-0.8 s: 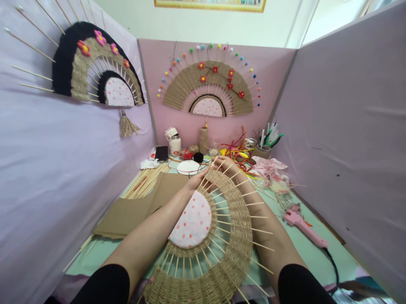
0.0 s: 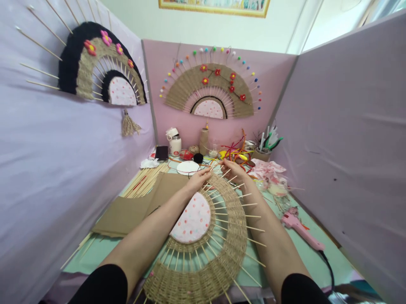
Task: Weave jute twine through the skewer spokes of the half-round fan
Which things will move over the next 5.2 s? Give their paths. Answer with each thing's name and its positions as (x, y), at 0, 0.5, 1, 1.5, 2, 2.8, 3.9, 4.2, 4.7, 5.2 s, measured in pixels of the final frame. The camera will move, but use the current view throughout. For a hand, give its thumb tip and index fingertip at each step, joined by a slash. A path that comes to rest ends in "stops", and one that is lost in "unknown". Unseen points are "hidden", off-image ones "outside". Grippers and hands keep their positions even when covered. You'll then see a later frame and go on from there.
half-round woven jute fan with skewer spokes: (211, 232) (208, 231) (205, 234) (206, 234) (205, 234) (197, 232) (173, 232) (182, 231) (186, 230) (188, 228)
loose jute twine strand: (218, 164) (214, 171) (214, 173) (215, 171) (220, 169) (220, 174) (242, 182) (226, 188) (220, 176) (205, 170)
left hand: (212, 174)/(214, 167) (207, 174)/(209, 166) (209, 169)/(210, 171) (205, 166)/(209, 168) (207, 167)/(210, 168) (199, 163)/(201, 165) (156, 155)/(159, 156) (173, 160)/(176, 159) (176, 157)/(183, 153) (180, 161)/(187, 157)
right hand: (223, 160)/(220, 164) (219, 176)/(218, 178) (219, 176)/(218, 179) (222, 175)/(220, 175) (226, 170)/(227, 166) (223, 175)/(222, 171) (246, 165)/(250, 161) (229, 189)/(226, 174) (219, 170)/(215, 162) (202, 169)/(201, 171)

